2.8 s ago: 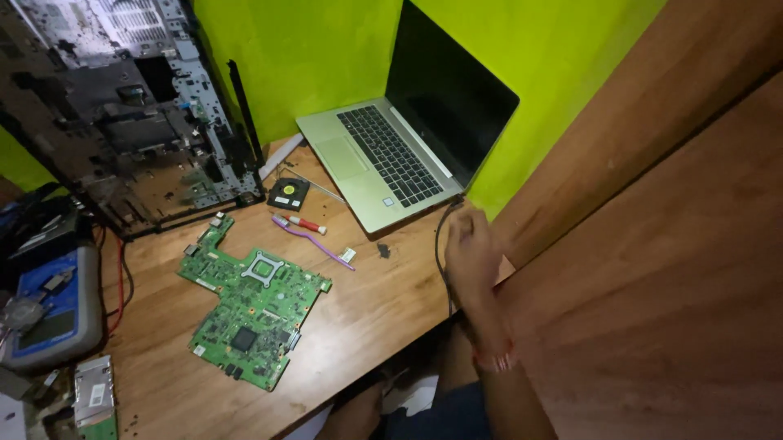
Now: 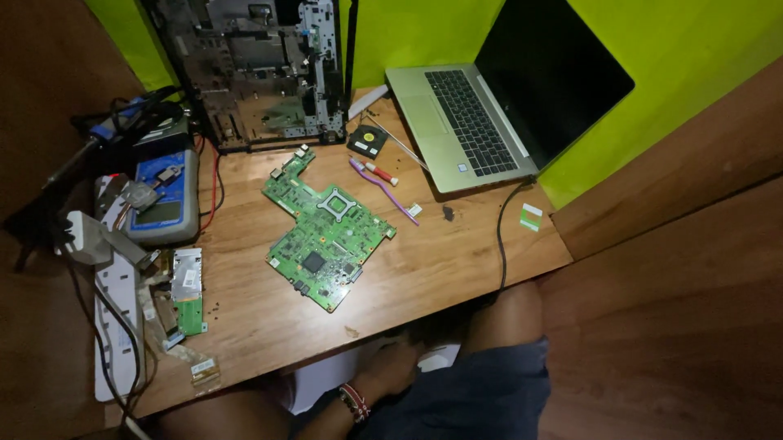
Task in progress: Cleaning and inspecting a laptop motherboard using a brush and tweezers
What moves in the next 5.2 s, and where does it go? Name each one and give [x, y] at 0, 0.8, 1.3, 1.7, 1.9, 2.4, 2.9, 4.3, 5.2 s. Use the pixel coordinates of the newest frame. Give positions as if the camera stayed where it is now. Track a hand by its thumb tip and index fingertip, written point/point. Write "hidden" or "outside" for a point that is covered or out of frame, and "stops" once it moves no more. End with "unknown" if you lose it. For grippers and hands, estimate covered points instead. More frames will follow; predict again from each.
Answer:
green laptop motherboard: [325, 235] [325, 235] [325, 235] [325, 235] [325, 235] [325, 235] [317, 240] [354, 222] [378, 217]
black tweezers: hidden hidden hidden hidden hidden [412, 197] [382, 225] [443, 204] [473, 203]
left hand: [410, 368]/[426, 352] [407, 366]/[423, 356] [433, 351]/[442, 339] [439, 384]/[445, 378] [432, 366]/[433, 364] [421, 361]/[445, 346] [391, 300]/[396, 306] [332, 258]/[319, 226] [363, 300]/[351, 229]

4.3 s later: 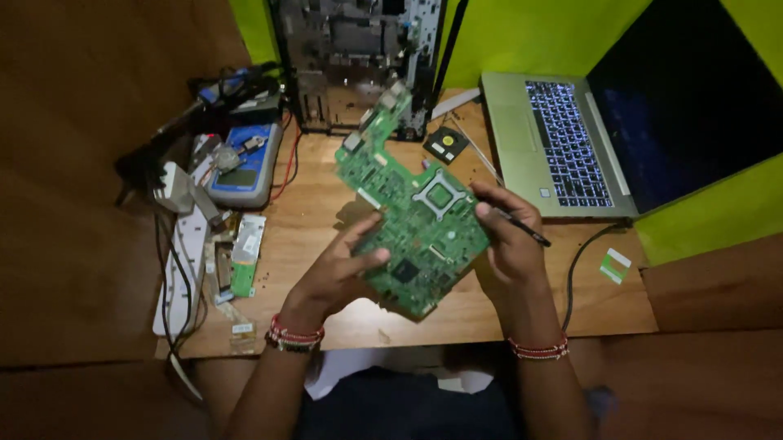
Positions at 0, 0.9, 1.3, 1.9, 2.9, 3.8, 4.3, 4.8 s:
green laptop motherboard: [416, 220] [442, 221] [441, 219] [418, 204] [475, 156] [472, 143] [468, 145] [465, 151]
black tweezers: [516, 224] [553, 233] [553, 234] hidden [522, 235] [562, 252] [564, 263] [566, 270]
left hand: [386, 254]/[381, 218] [407, 304]/[411, 228] [402, 302]/[396, 234] [354, 238]/[367, 199] [401, 248]/[390, 174] [400, 243]/[386, 188] [392, 240]/[379, 184] [393, 239]/[378, 186]
right hand: [478, 208]/[481, 185] [523, 190]/[518, 182] [521, 190]/[516, 184] [484, 202]/[464, 202] [487, 202]/[486, 210] [508, 213]/[511, 240] [500, 220]/[523, 262] [516, 225]/[531, 270]

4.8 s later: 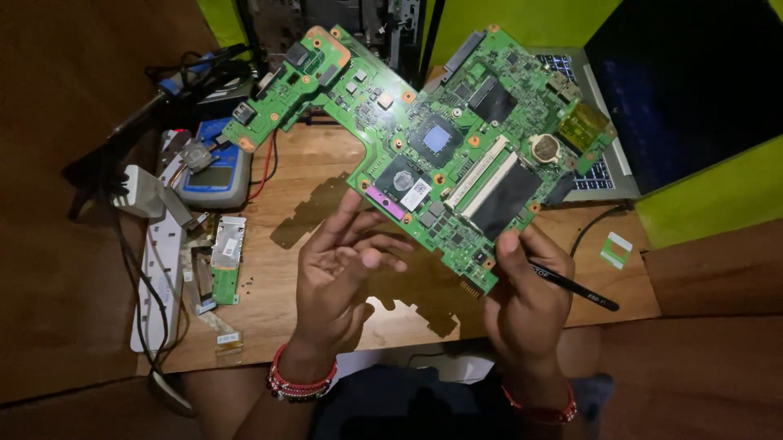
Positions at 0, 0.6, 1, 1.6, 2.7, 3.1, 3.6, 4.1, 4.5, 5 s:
green laptop motherboard: [453, 142] [453, 139] [442, 142] [437, 141] [443, 132] [451, 130] [350, 153] [327, 142] [360, 155] [344, 167]
black tweezers: [564, 281] [543, 300] [523, 303] [516, 300] [537, 282] [551, 276] [450, 272] [384, 270] [391, 273] [391, 273]
purple toothbrush: [423, 238] [423, 238] [423, 238] [423, 238] [423, 238] [423, 238] [423, 238] [423, 238] [431, 219] [328, 285]
left hand: [374, 253]/[355, 192] [378, 252]/[341, 176] [385, 254]/[331, 172] [383, 254]/[326, 170] [390, 256]/[337, 174] [397, 266]/[354, 179] [330, 229]/[278, 175] [322, 205]/[280, 165] [337, 212]/[320, 172] [305, 228]/[306, 180]
right hand: [508, 232]/[525, 279] [483, 244]/[500, 296] [462, 250]/[482, 299] [455, 252]/[480, 297] [476, 233]/[497, 285] [489, 227]/[508, 270] [394, 265]/[379, 248] [413, 251]/[405, 243] [456, 214]/[454, 201] [414, 229]/[418, 191]

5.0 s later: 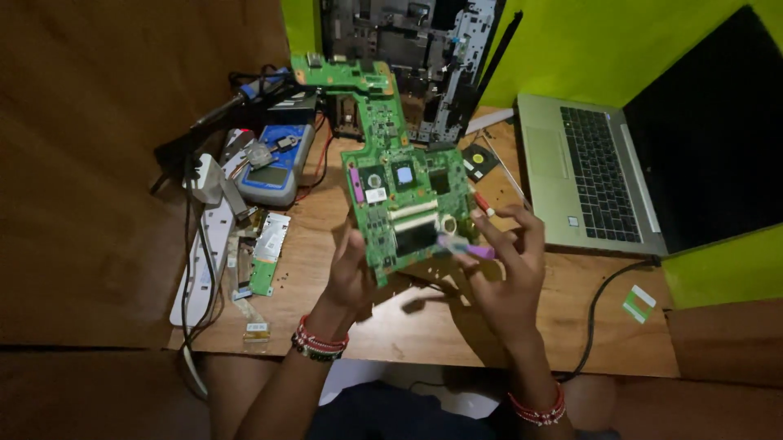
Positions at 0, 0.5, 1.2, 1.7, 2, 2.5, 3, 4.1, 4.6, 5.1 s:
green laptop motherboard: [404, 181] [407, 193] [441, 203] [440, 204] [445, 207] [431, 199] [428, 196] [418, 192] [381, 173] [400, 178]
black tweezers: [428, 285] [428, 285] [428, 285] [428, 285] [428, 285] [428, 285] [428, 285] [428, 285] [428, 285] [402, 273]
purple toothbrush: [475, 251] [512, 305] [494, 231] [488, 236] [470, 240] [506, 234] [481, 236] [437, 254] [484, 239] [477, 253]
left hand: [361, 230]/[365, 188] [347, 233]/[372, 202] [387, 225]/[404, 199] [378, 232]/[397, 216] [388, 226]/[409, 204] [380, 221]/[392, 195] [368, 223]/[374, 201] [362, 213]/[367, 193] [333, 216]/[334, 195] [351, 214]/[357, 195]
right hand: [462, 246]/[475, 210] [479, 332]/[487, 237] [521, 241]/[503, 239] [519, 242]/[492, 244] [501, 254]/[476, 249] [545, 257]/[523, 239] [516, 234]/[499, 240] [458, 264]/[450, 255] [503, 257]/[490, 248] [411, 290]/[408, 279]

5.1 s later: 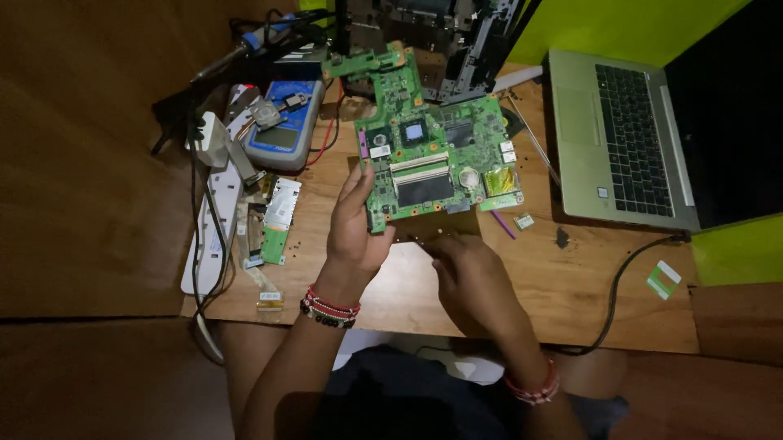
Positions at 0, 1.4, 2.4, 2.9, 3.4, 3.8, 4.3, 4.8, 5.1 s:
green laptop motherboard: [418, 139] [503, 113] [509, 143] [508, 148] [508, 145] [509, 145] [510, 146] [515, 148] [517, 148]
black tweezers: [422, 243] [657, 180] [612, 188] [622, 192] [603, 175] [599, 175] [600, 180] [600, 188] [618, 206]
left hand: [366, 179]/[371, 157] [456, 174]/[436, 114] [460, 226]/[450, 139] [459, 226]/[449, 144] [465, 226]/[452, 144] [467, 227]/[452, 142] [468, 229]/[450, 144] [474, 231]/[457, 144] [475, 229]/[461, 142]
right hand: [429, 260]/[425, 249] [657, 208]/[679, 219] [568, 250]/[566, 242] [576, 248]/[562, 251] [553, 234]/[547, 234] [554, 238]/[549, 235] [562, 240]/[554, 234] [565, 240]/[560, 235] [587, 254]/[590, 244]

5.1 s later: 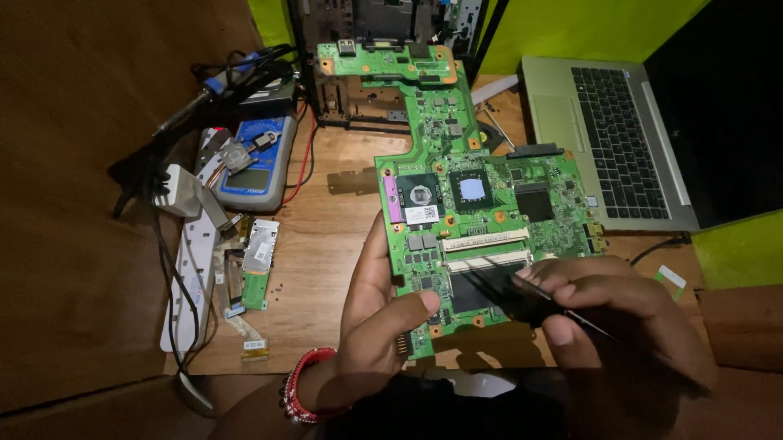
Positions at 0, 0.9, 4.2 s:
green laptop motherboard: [473, 199] [476, 200] [448, 143]
left hand: [433, 295]/[418, 193] [439, 295]/[419, 195] [359, 202]/[389, 169]
right hand: [559, 311]/[562, 298] [539, 307]/[542, 295] unknown

